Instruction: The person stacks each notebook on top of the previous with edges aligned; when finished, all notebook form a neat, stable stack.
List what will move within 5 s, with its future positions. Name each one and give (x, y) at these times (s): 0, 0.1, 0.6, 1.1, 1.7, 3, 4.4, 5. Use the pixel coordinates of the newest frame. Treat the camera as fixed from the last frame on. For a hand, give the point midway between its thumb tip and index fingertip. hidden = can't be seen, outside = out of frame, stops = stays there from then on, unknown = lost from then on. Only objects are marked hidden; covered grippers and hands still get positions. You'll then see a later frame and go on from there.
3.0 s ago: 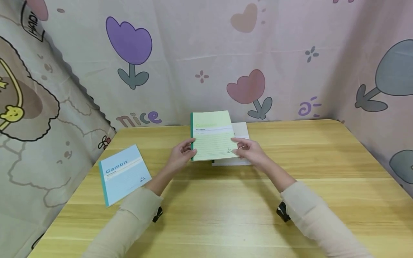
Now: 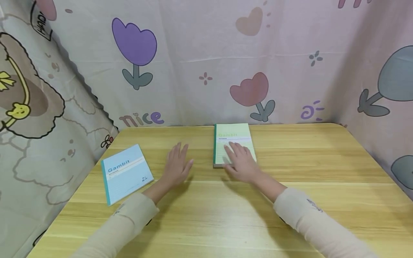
blue notebook: (127, 173) (127, 173) (127, 173) (127, 173) (126, 172) (151, 167) (178, 164) (183, 165)
left hand: (185, 153) (180, 156) (160, 169) (138, 184) (130, 193) (152, 193) (175, 193) (178, 189)
right hand: (220, 155) (214, 159) (191, 173) (176, 181) (173, 186) unknown

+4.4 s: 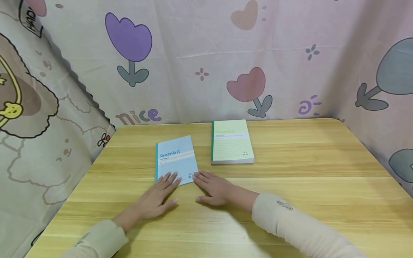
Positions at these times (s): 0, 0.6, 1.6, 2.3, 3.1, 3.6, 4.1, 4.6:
blue notebook: (176, 161) (181, 163) (181, 163) (181, 161) (188, 153) (202, 140) (217, 135) (229, 135)
left hand: (174, 190) (176, 186) (166, 175) (157, 172) (164, 163) (178, 150) (194, 144) (208, 143)
right hand: (189, 189) (195, 185) (191, 173) (191, 172) (199, 163) (213, 152) (228, 146) (240, 146)

